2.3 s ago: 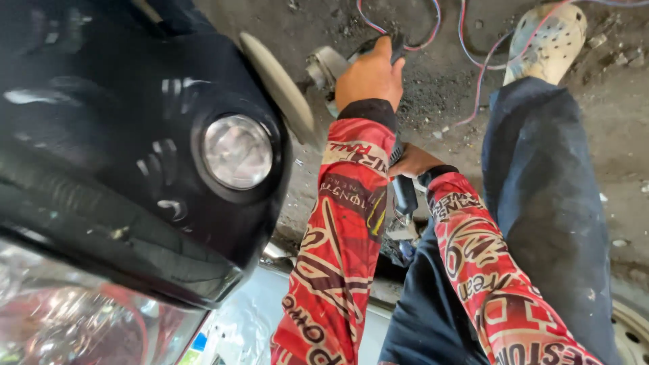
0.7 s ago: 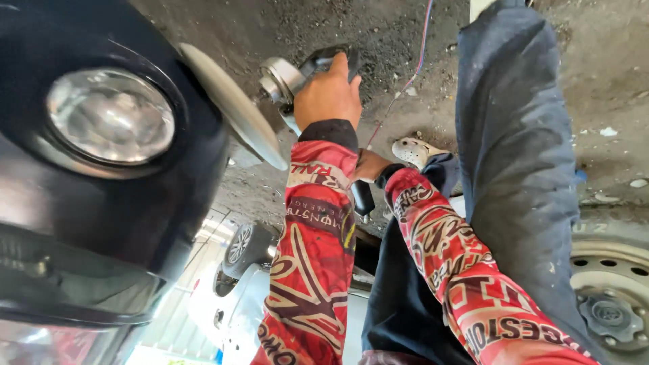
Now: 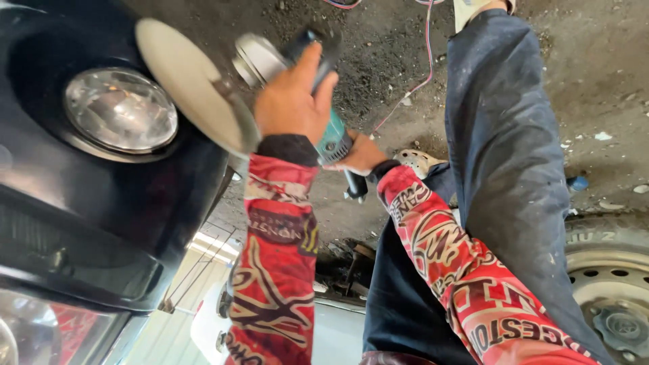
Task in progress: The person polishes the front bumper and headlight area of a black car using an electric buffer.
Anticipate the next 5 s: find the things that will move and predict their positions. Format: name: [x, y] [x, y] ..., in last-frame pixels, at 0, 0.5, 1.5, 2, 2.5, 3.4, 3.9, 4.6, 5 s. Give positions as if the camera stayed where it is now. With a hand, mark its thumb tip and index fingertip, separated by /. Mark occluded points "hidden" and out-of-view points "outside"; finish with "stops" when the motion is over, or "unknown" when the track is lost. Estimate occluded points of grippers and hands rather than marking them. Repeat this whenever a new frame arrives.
teal electric buffer with round pad: [276, 86] [306, 134] [84, 24] [267, 181] [147, 126] outside [215, 69] [228, 18] [155, 68]
left hand: [335, 78]/[316, 47] [354, 189]/[341, 164] outside [273, 339]/[218, 318] outside outside [89, 197]/[7, 161] outside [115, 166]/[20, 80]
right hand: [328, 169]/[331, 143] [355, 181]/[351, 164] [314, 142]/[322, 78] [344, 187]/[345, 163] [321, 171]/[317, 129] [253, 50]/outside [356, 105]/[364, 102] [345, 148]/[350, 111] [276, 107]/[271, 88]

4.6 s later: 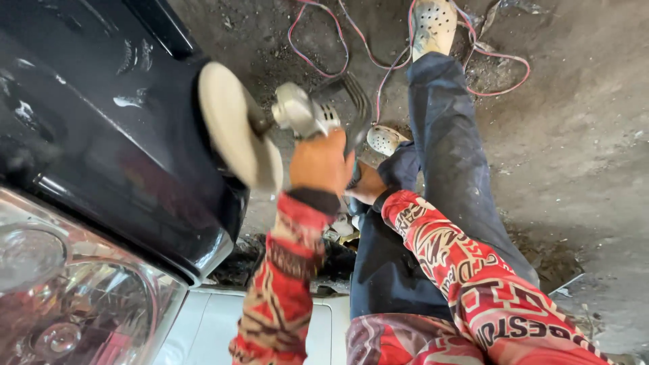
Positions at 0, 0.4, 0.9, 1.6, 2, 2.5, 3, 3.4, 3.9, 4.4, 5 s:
teal electric buffer with round pad: [307, 117] [302, 158] [290, 62] [326, 139] outside [324, 121] outside [336, 149] [301, 17] outside outside
left hand: [353, 150]/[340, 146] [359, 222]/[348, 200] [327, 125]/[307, 110] [357, 214]/[346, 192] [309, 95]/[277, 68] [332, 205]/[327, 194] [297, 143]/[290, 138] [342, 235]/[338, 228] [296, 132]/[282, 120] outside [341, 47]/[340, 47]
right hand: [340, 187]/[343, 165] [336, 175]/[326, 160] [358, 130]/[368, 103] [387, 138]/[385, 119] outside [354, 22]/outside [372, 69]/[366, 56] [384, 72]/[376, 64] outside outside outside

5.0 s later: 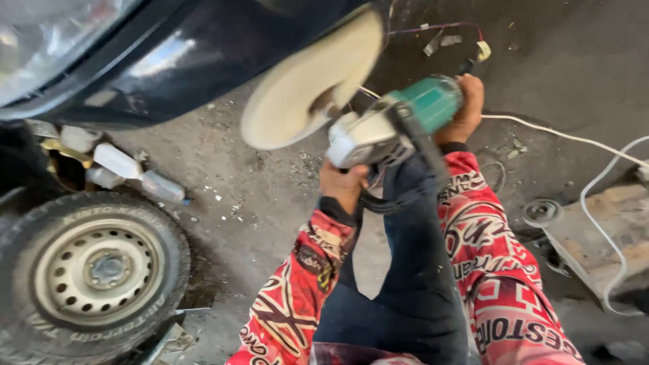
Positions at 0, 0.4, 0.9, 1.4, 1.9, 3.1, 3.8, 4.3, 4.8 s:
teal electric buffer with round pad: [380, 130] [335, 143] [456, 90] outside [428, 95] [304, 173] [600, 64] [383, 151] outside
left hand: [366, 163]/[355, 148] [311, 178]/[313, 155] [425, 131]/[421, 104] [617, 42]/[585, 11] [392, 140]/[389, 110] [268, 200]/[302, 208] [560, 94]/[523, 104] [333, 193]/[358, 201] outside
right hand: [452, 89]/[467, 77] [404, 113]/[406, 87] [571, 57]/[587, 16] outside [535, 66]/[543, 15] [428, 185]/[419, 111] outside [553, 121]/[555, 47] outside

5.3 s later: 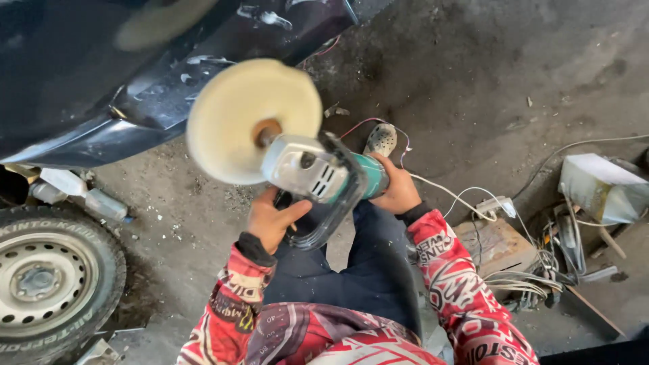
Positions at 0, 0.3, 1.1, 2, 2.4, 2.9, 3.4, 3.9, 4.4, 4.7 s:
teal electric buffer with round pad: [309, 170] [334, 152] [311, 120] [282, 137] [287, 119] [282, 121] [348, 81] [197, 166] [217, 177] [198, 181]
left hand: [307, 202]/[299, 187] [307, 192]/[312, 178] [262, 159]/[283, 179] [250, 173]/[264, 196] [250, 154]/[263, 182] [273, 166]/[289, 156] [317, 130]/[329, 152] [191, 196]/[212, 210] [210, 210]/[229, 230] [188, 216]/[212, 234]
right hand: [366, 193]/[370, 154] [382, 206]/[396, 168] [412, 206]/[423, 141] [384, 235]/[400, 175] [405, 237]/[418, 173] [427, 213]/[430, 137] [517, 209]/[539, 114] [324, 233]/[318, 164] [343, 232]/[331, 164] [322, 208]/[301, 146]

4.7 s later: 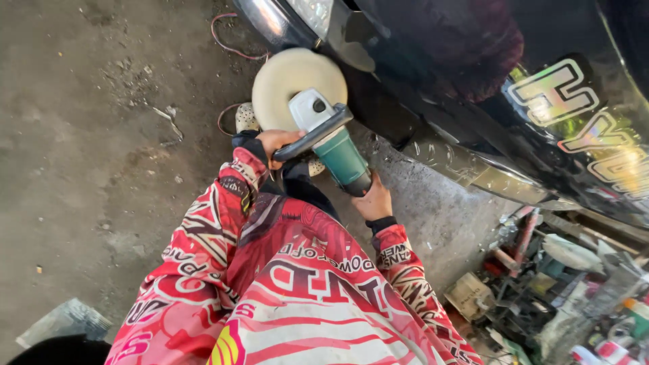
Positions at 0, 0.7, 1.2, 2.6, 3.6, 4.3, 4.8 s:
teal electric buffer with round pad: [318, 124] [313, 138] [342, 158] [282, 104] [243, 65] [247, 75] [300, 132]
left hand: [302, 131]/[294, 148] [304, 151]/[293, 155] [330, 162]/[323, 163] [288, 126]/[274, 124] [244, 80]/[229, 83] [254, 94]/[241, 97] [307, 153]/[299, 154]
right hand: [353, 194]/[369, 168] [329, 199]/[348, 177] [338, 219]/[361, 202] [315, 174]/[337, 149] [299, 140]/[317, 108] [314, 140]/[320, 95] [354, 176]/[359, 140]

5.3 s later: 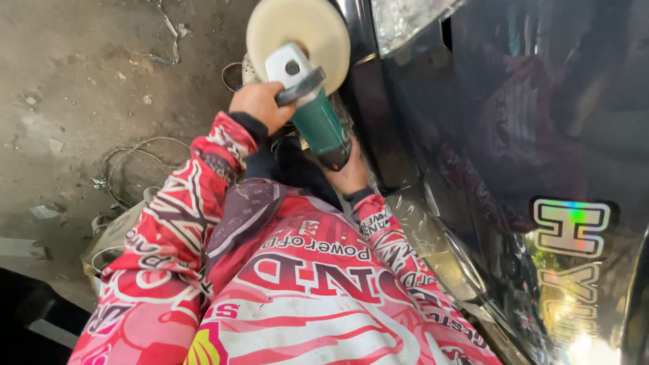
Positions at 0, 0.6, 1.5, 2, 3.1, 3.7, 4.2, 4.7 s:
teal electric buffer with round pad: [299, 83] [302, 56] outside [289, 50] [281, 42] [282, 53] outside [304, 70]
left hand: [293, 105]/[281, 100] [287, 69]/[279, 63] outside [272, 63]/[262, 57] [268, 55]/[258, 51] [269, 69]/[260, 64] outside [290, 88]/[283, 81]
right hand: [328, 166]/[352, 132] [329, 165]/[356, 126] [294, 53]/[315, 34] [325, 167]/[340, 148] [327, 153]/[340, 131] [326, 160]/[338, 141] [315, 120]/[333, 102] [329, 183]/[346, 167]

